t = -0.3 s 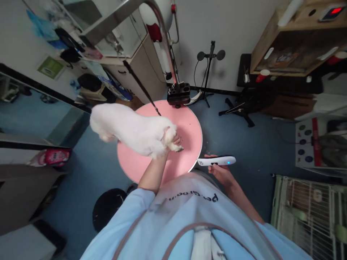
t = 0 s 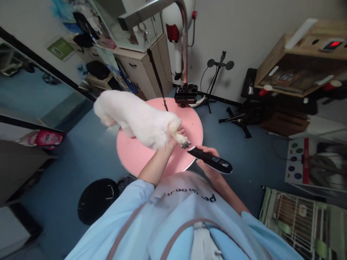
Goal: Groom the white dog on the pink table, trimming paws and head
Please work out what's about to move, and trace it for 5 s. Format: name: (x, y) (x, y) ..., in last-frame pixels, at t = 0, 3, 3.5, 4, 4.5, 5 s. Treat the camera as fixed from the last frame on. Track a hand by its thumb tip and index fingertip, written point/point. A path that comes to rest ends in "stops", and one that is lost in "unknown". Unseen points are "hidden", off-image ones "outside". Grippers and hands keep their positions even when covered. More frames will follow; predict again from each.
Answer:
white dog: (138, 118) (80, 113) (56, 111) (44, 109) (54, 106) (91, 107)
left hand: (171, 122)/(176, 129) (62, 111)/(80, 114) (49, 114)/(63, 113) (43, 103)/(48, 104) (49, 133)/(61, 121) (71, 130)/(80, 130)
right hand: (197, 159)/(203, 152) (87, 157)/(96, 155) (45, 123)/(60, 121) unknown

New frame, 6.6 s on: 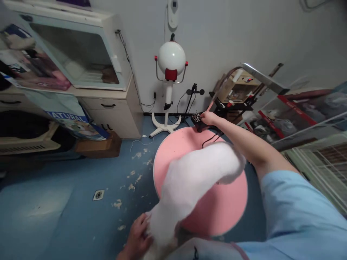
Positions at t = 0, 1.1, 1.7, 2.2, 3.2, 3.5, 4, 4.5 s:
white dog: (190, 181) hidden (192, 178) (191, 204) (193, 210) (186, 226) (187, 230) (191, 221)

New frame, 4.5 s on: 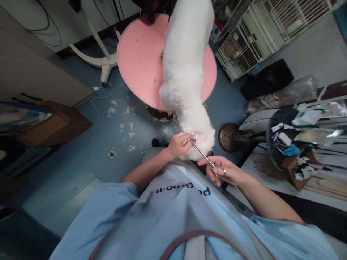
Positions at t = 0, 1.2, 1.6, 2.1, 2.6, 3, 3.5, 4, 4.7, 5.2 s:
metal scissor-style forceps: (208, 159) (205, 162) (208, 163) (208, 162) (209, 164) (211, 179) (209, 166) (204, 169) stops
left hand: (188, 140)/(194, 137) (189, 143)/(196, 138) (190, 143)/(197, 139) (192, 143)/(198, 139) (192, 142)/(198, 141) (196, 141)/(198, 140) (196, 145)/(201, 137) (195, 144)/(200, 139) (197, 144)/(203, 138) (199, 145)/(205, 139)
right hand: (212, 169)/(198, 165) (209, 171)/(197, 164) (212, 173)/(199, 166) (214, 171)/(199, 166) (215, 175)/(200, 167) (219, 191)/(203, 180) (217, 170)/(199, 169) (208, 177)/(196, 167) (210, 175)/(194, 167) (205, 179)/(196, 169)

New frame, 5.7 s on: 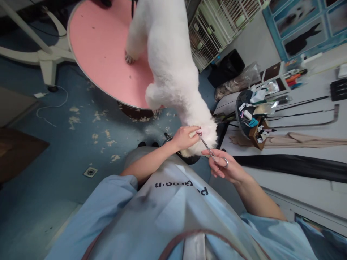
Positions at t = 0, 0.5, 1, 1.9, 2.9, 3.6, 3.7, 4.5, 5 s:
white dog: (173, 71) (173, 71) (172, 71) (172, 70) (174, 73) (175, 69) (172, 69) (168, 64) (168, 65)
metal scissor-style forceps: (211, 152) (211, 149) (211, 149) (218, 151) (206, 128) (216, 135) (226, 144) (212, 147) (208, 144)
left hand: (197, 135)/(201, 128) (197, 135)/(201, 128) (198, 134)/(201, 127) (198, 133)/(200, 126) (153, 120)/(151, 121) (192, 132)/(192, 124) (195, 134)/(195, 125) (194, 134)/(190, 131) (192, 134)/(187, 131)
right hand: (213, 157)/(202, 152) (220, 152)/(204, 152) (220, 154)/(204, 153) (227, 158)/(211, 150) (198, 132)/(198, 118) (215, 135)/(208, 133) (227, 155)/(211, 144) (221, 154)/(205, 152) (217, 148)/(203, 149)

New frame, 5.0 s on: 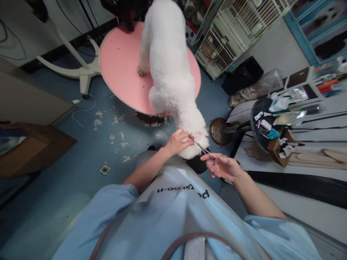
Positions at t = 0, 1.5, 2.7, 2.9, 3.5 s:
left hand: (194, 142)/(190, 139) (186, 136)/(191, 133) stops
right hand: (217, 159)/(202, 159) (210, 154)/(197, 154) (214, 161)/(200, 157) (213, 156)/(197, 158) (209, 161)/(197, 157)

